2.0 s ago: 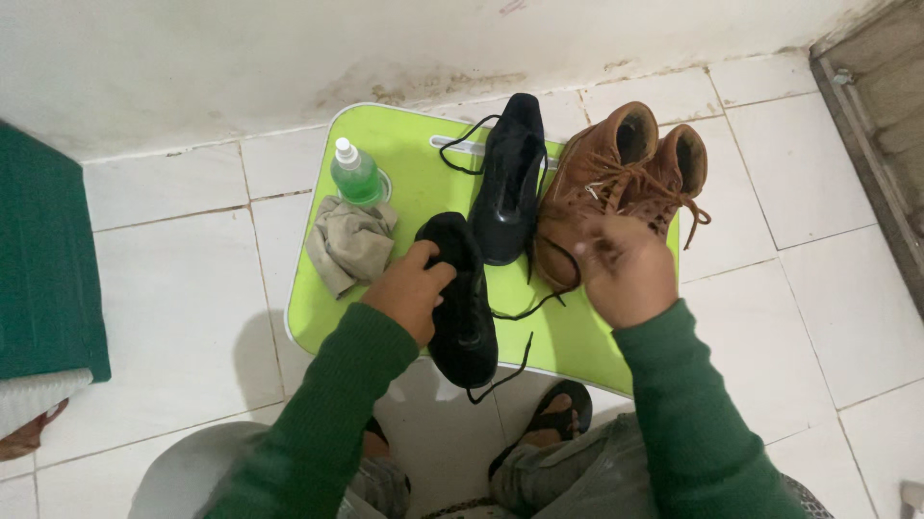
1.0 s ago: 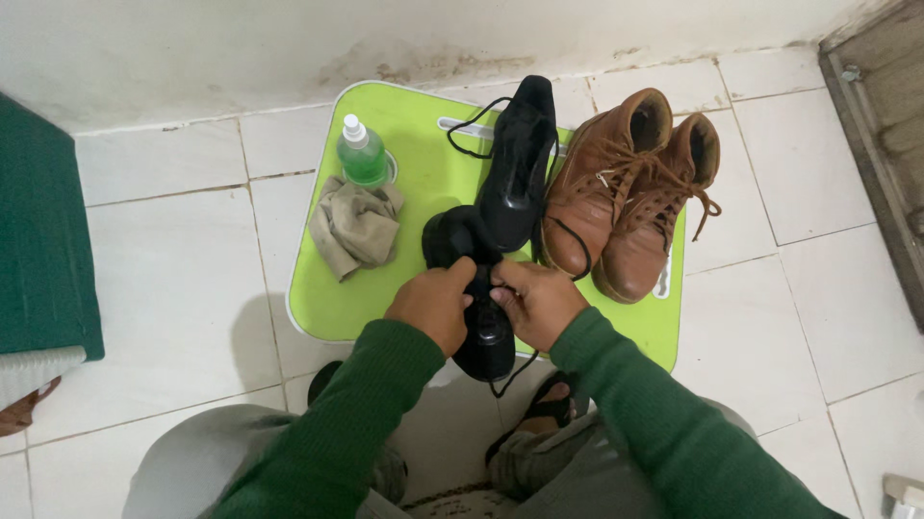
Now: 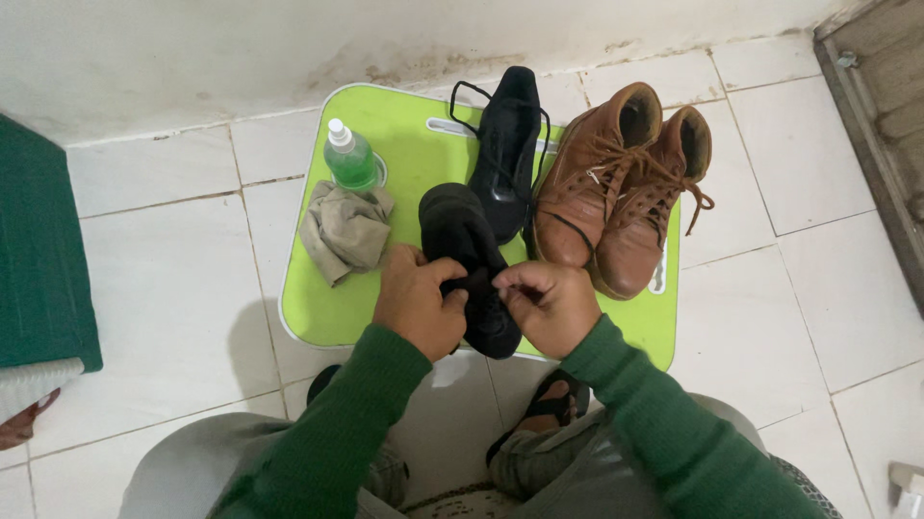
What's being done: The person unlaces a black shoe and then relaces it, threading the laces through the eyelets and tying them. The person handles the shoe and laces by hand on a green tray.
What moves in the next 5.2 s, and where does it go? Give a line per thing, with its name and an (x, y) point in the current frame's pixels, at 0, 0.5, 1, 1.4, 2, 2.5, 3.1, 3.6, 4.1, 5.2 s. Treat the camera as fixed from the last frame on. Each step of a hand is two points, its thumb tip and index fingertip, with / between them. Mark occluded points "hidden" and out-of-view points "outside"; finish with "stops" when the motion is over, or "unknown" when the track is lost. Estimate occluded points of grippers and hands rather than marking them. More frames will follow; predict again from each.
black lace-up shoe: (471, 271) (477, 287) (473, 277) (475, 281) (477, 286) (473, 280) (487, 266) (488, 260) (484, 264) (482, 267)
black shoelace: (487, 296) (489, 301) (482, 298) (488, 296) (481, 295) (486, 292) (487, 288) (501, 284) (480, 280) (468, 269)
left hand: (459, 295)/(462, 276) (458, 295)/(455, 282) (456, 289)/(461, 269) (476, 301)/(480, 289) (461, 298)/(467, 292) (482, 300)/(476, 293) (472, 287)/(472, 282) (496, 296)/(494, 295) (471, 268)/(473, 269) (436, 242)/(441, 253)

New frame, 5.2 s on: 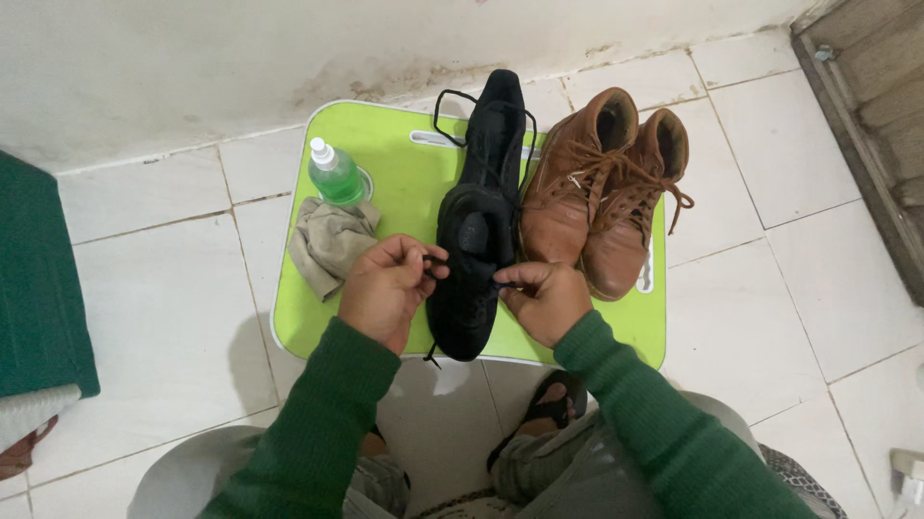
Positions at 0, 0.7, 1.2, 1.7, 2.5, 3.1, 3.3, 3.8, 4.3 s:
black shoelace: (455, 274) (486, 284) (491, 288) (401, 257) (491, 270) (544, 260) (533, 246) (484, 290) (491, 288)
left hand: (423, 250)/(427, 259) (477, 299)/(480, 293) (475, 300)/(476, 296) (388, 229)/(392, 225) (459, 261)/(472, 238) (449, 274)/(448, 267) (445, 275)/(448, 268) (457, 290)/(472, 277) (455, 288)/(472, 276)
right hand: (504, 291)/(501, 276) (502, 293)/(495, 278) (500, 296)/(493, 280) (507, 292)/(503, 276) (488, 293)/(486, 288) (597, 223)/(593, 233) (601, 217)/(623, 191) (493, 281)/(499, 266) (504, 277)/(506, 261)

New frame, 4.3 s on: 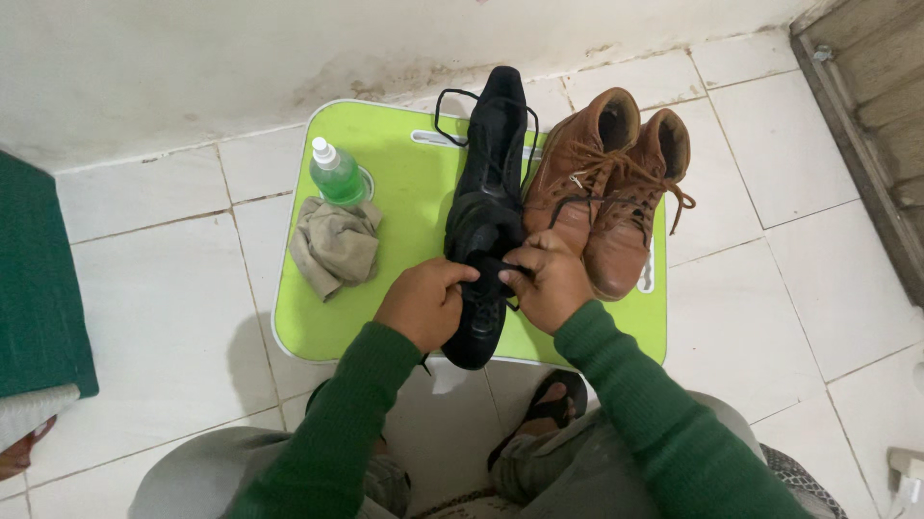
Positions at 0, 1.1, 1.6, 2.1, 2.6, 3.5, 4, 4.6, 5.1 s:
right hand: (505, 277)/(507, 261) (494, 298)/(485, 287) (490, 294)/(482, 286) (496, 297)/(492, 290) (498, 294)/(494, 295) (506, 282)/(502, 287) (489, 298)/(490, 298) (514, 272)/(542, 281) (507, 291)/(496, 274)

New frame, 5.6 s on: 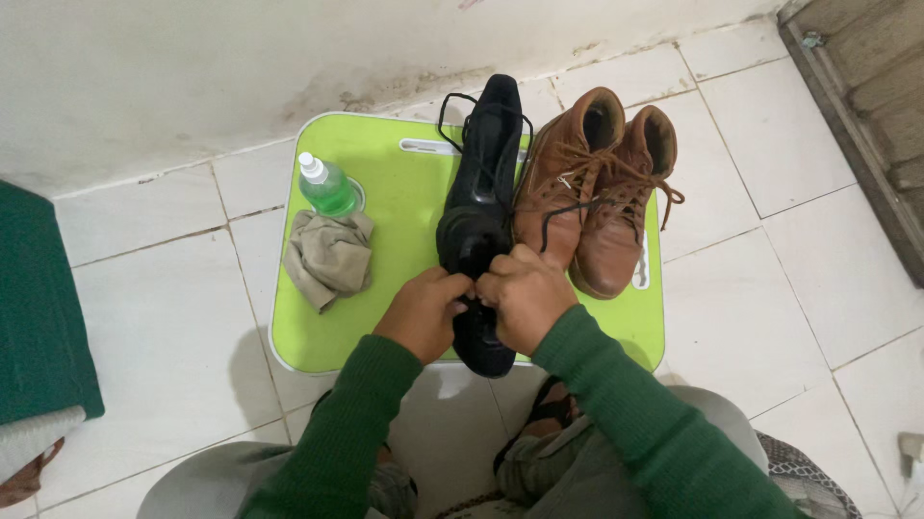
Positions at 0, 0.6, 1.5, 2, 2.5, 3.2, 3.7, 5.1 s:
black lace-up shoe: (478, 290) (478, 290) (479, 292) (475, 288) (475, 288) (473, 288) (475, 289) (476, 257)
black shoelace: (484, 307) (545, 257) (488, 308) (491, 305) (490, 308) (488, 309) (484, 309) (481, 295)
left hand: (458, 307)/(468, 295) (456, 307)/(464, 296) (483, 295)/(465, 298) (469, 283)/(455, 291) (472, 283)/(458, 289) (481, 316)/(471, 319) (462, 319)/(467, 311) (443, 304)/(459, 294)
right hand: (503, 304)/(489, 299) (598, 208)/(597, 215) (495, 310)/(491, 276) (510, 295)/(504, 286) (497, 307)/(495, 295) (502, 300)/(496, 293) (501, 293)/(498, 289) (508, 273)/(507, 268)

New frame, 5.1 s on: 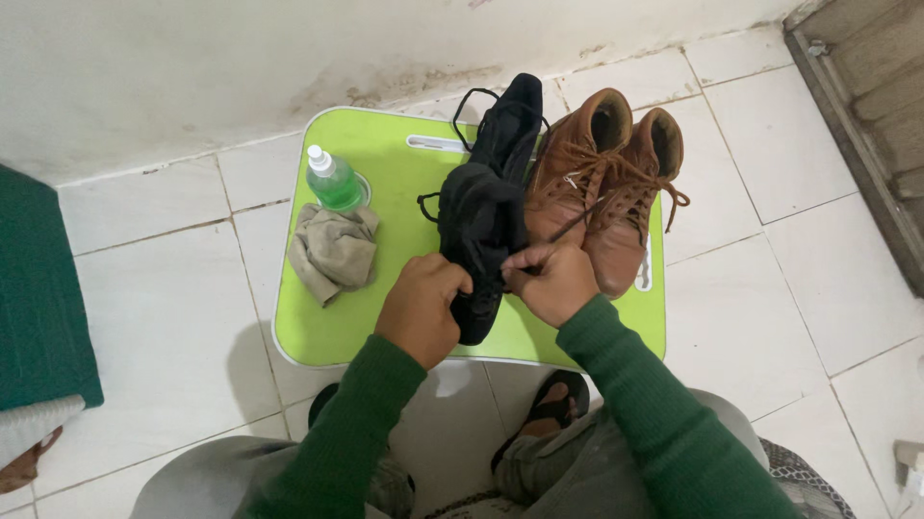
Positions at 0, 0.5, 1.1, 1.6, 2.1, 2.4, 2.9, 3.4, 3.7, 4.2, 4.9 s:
black shoelace: (484, 293) (486, 293) (445, 281) (487, 298) (487, 299) (450, 288) (484, 298) (485, 297) (487, 299) (488, 293) (498, 289)
left hand: (446, 302)/(462, 291) (472, 292)/(458, 286) (432, 264)/(434, 268) (474, 299)/(482, 282) (466, 296)/(471, 290) (435, 263)/(436, 259) (453, 279)/(456, 269) (466, 283)/(465, 260) (454, 285)/(455, 257) (465, 286)/(468, 250) (455, 281)/(458, 238)
right hand: (511, 272)/(511, 266) (508, 275)/(508, 269) (509, 278)/(507, 271) (504, 282)/(502, 273) (503, 284)/(502, 274) (510, 282)/(507, 271) (506, 294)/(505, 278) (497, 294)/(496, 281) (499, 296)/(497, 281) (496, 295)/(496, 291) (505, 295)/(512, 291)

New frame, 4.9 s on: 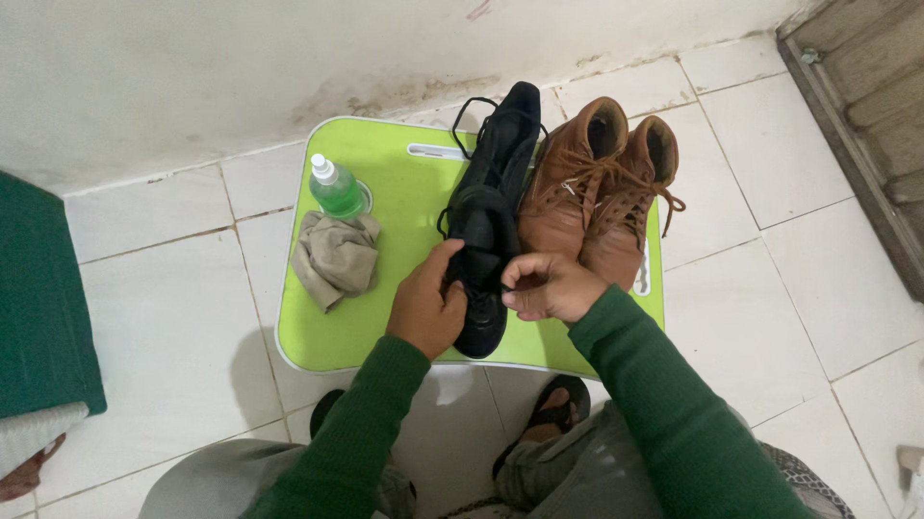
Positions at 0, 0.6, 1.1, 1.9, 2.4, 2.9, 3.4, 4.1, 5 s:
black lace-up shoe: (481, 271) (477, 268) (472, 265) (491, 245) (493, 246) (492, 252) (493, 250) (496, 251) (486, 270)
black shoelace: (498, 293) (490, 297) (496, 300) (500, 304) (484, 298) (522, 326) (523, 327) (520, 310) (514, 295)
left hand: (455, 284)/(458, 242) (483, 303)/(486, 286) (494, 327)/(499, 317) (512, 340)/(512, 323) (492, 310)/(488, 311) (527, 375)/(526, 374) (517, 348)/(507, 347) (474, 301)/(469, 273) (458, 287)/(457, 284)
right hand: (505, 299)/(511, 295) (503, 302)/(498, 297) (499, 279)/(500, 288) (504, 252)/(523, 252) (505, 255)/(520, 249) (506, 290)/(519, 241) (522, 308)/(515, 237) (546, 282)/(545, 260) (523, 282)/(513, 270)

